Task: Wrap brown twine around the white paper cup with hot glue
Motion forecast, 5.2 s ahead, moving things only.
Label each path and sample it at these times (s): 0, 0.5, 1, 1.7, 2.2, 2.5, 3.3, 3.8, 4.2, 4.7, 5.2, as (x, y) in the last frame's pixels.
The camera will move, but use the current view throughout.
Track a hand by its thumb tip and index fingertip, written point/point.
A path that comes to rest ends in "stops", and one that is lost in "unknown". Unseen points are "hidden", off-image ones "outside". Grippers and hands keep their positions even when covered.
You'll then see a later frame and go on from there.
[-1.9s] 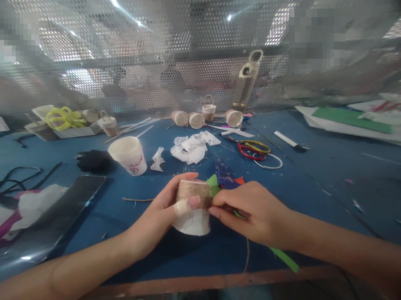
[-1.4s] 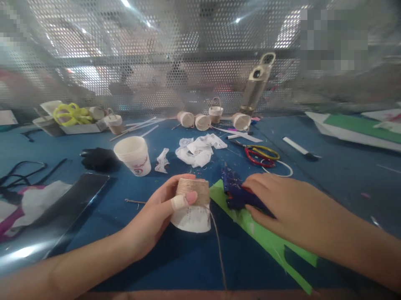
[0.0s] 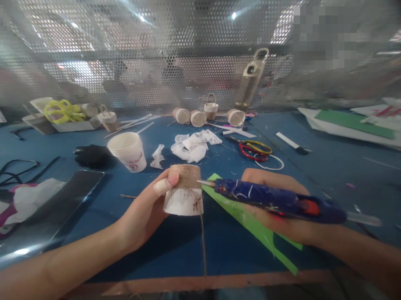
blue hot glue gun: (276, 201) (275, 210) (275, 216) (273, 218) (273, 218) (274, 222) (273, 221) (272, 217) (271, 221) (269, 218) (268, 223)
brown twine strand: (204, 243) (202, 243) (207, 239) (203, 237) (198, 238) (201, 238) (200, 237) (196, 237) (194, 239) (188, 240) (192, 239)
left hand: (176, 170)/(193, 170) (175, 170)/(189, 167) (178, 173)/(188, 165) (179, 176)/(183, 163) (175, 175)/(181, 162) (179, 179)/(182, 161) (179, 180)/(180, 160) (173, 177)/(180, 157) (177, 178)/(179, 156) (171, 174)/(177, 158) (172, 177)/(179, 161)
right hand: (244, 201)/(255, 208) (248, 209)/(267, 214) (248, 212)/(265, 216) (249, 211)/(266, 214) (246, 207)/(263, 211) (245, 210)/(262, 216) (246, 208)/(262, 214) stops

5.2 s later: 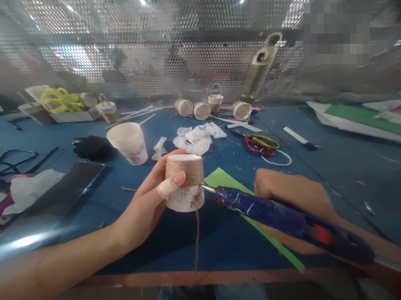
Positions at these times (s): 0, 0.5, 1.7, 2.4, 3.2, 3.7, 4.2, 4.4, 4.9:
twine-wrapped white paper cup: (185, 183) (187, 184) (186, 182) (186, 184) (190, 185) (193, 190) (197, 194) (198, 195) (199, 196)
blue hot glue gun: (287, 222) (287, 228) (244, 190) (223, 171) stops
brown twine strand: (197, 236) (206, 236) (197, 236) (197, 237) (233, 228) (234, 230) (236, 232) stops
left hand: (176, 169)/(184, 153) (193, 179)/(188, 154) (184, 168)/(190, 156) (186, 172)/(189, 155) (194, 175)/(191, 156) (201, 184)/(195, 163) (204, 189)/(200, 166) (203, 192)/(203, 166) (205, 194)/(204, 168)

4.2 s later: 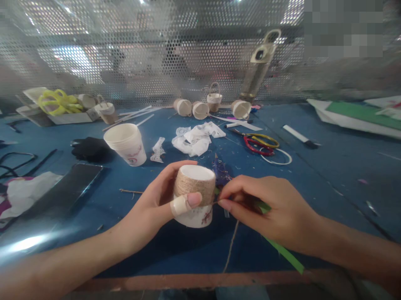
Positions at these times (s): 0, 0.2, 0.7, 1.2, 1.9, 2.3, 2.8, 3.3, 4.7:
twine-wrapped white paper cup: (194, 196) (195, 198) (196, 199) (197, 199) (199, 201) (199, 205) (195, 201) (198, 206) (197, 204)
brown twine strand: (234, 234) (234, 235) (235, 235) (241, 235) (243, 236) (244, 239) (246, 238) (252, 241) (252, 240)
left hand: (201, 191)/(197, 167) (200, 195)/(200, 168) (202, 196)/(201, 169) (200, 193)/(201, 168) (193, 190)/(198, 163) (195, 190)/(202, 168) (197, 195)/(198, 166) (207, 199)/(204, 169) (201, 187)/(200, 165)
right hand: (222, 202)/(223, 206) (221, 201)/(222, 205) (222, 203)/(222, 207) (224, 198)/(225, 202) (227, 196)/(226, 201) (224, 200)/(224, 204) (227, 198)/(229, 203) (233, 193)/(230, 201) (231, 197)/(227, 202)

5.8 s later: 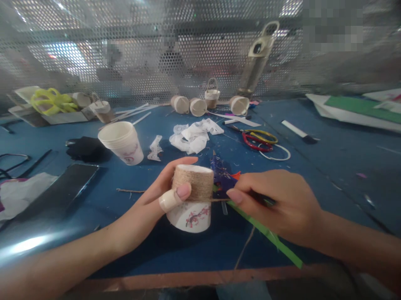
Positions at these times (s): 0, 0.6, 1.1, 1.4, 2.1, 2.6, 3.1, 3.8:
twine-wrapped white paper cup: (192, 198) (191, 199) (193, 213) (191, 214) (185, 192) (183, 190) (181, 184) (177, 181)
blue hot glue gun: (222, 177) (222, 177) (222, 177) (222, 177) (222, 177) (226, 179) (253, 144) (281, 200)
brown twine strand: (250, 238) (257, 239) (255, 235) (202, 249) (196, 234) (195, 234) (191, 232) (187, 229)
light green paper strip: (256, 223) (256, 223) (256, 223) (256, 223) (256, 223) (256, 223) (239, 183) (219, 177)
left hand: (185, 178)/(194, 161) (190, 180)/(196, 163) (196, 192)/(204, 170) (195, 195)/(203, 169) (178, 170)/(186, 157) (179, 167)/(187, 156) (177, 164)/(182, 153) (166, 160)/(179, 152)
right hand: (227, 187)/(243, 207) (227, 194)/(242, 209) (229, 188)/(235, 202) (226, 187)/(231, 201) (234, 175)/(240, 182) (244, 196)/(247, 186) (246, 161)/(248, 154) (242, 191)/(257, 201)

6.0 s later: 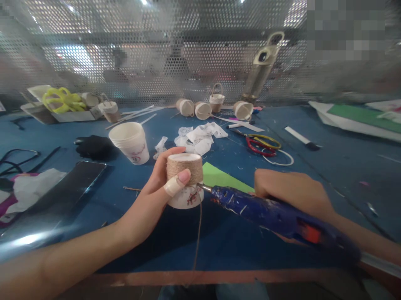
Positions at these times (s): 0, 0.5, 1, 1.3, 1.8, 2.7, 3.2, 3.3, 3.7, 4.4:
blue hot glue gun: (283, 222) (285, 220) (285, 218) (284, 219) (286, 218) (286, 219) (286, 219) (286, 220) (286, 220) (238, 179)
brown twine strand: (200, 227) (196, 227) (193, 228) (190, 228) (184, 228) (182, 228) (181, 228) (181, 228) (180, 229) (185, 228)
left hand: (186, 166)/(183, 150) (178, 164)/(192, 160) (177, 162)/(193, 160) (176, 163)/(193, 159) (176, 160)/(191, 155) (175, 158)/(189, 154) (175, 158)/(189, 156) (175, 158)/(189, 156) (176, 156)/(192, 157) (174, 155)/(185, 152)
right hand: (255, 193)/(271, 207) (259, 189)/(274, 206) (261, 190)/(273, 206) (258, 190)/(271, 208) (259, 194)/(274, 207) (261, 194)/(277, 207) (260, 191)/(277, 208) (260, 192)/(277, 208) (259, 194)/(276, 208) (238, 188)/(232, 167)

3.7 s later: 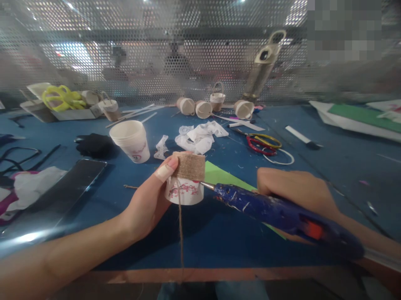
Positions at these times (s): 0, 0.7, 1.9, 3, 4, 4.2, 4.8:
twine-wrapped white paper cup: (186, 178) (185, 175) (191, 178) (202, 191) (205, 194) (203, 194) (196, 186)
blue hot glue gun: (287, 217) (239, 178) (229, 169) (229, 169) (229, 169) (229, 169) (233, 178)
brown twine strand: (181, 227) (187, 226) (238, 226) (247, 229) (251, 235) (246, 236) (223, 222)
left hand: (178, 154)/(193, 155) (176, 153)/(187, 151) (194, 168)/(191, 153) (197, 171)/(203, 162) (201, 183)/(213, 170) (209, 195)/(209, 164) (196, 168)/(206, 163)
right hand: (260, 193)/(277, 206) (239, 186)/(233, 165) (226, 194)/(228, 198) (227, 186)/(238, 203) (227, 193)/(230, 203) (225, 199)/(229, 206) (243, 185)/(241, 179)

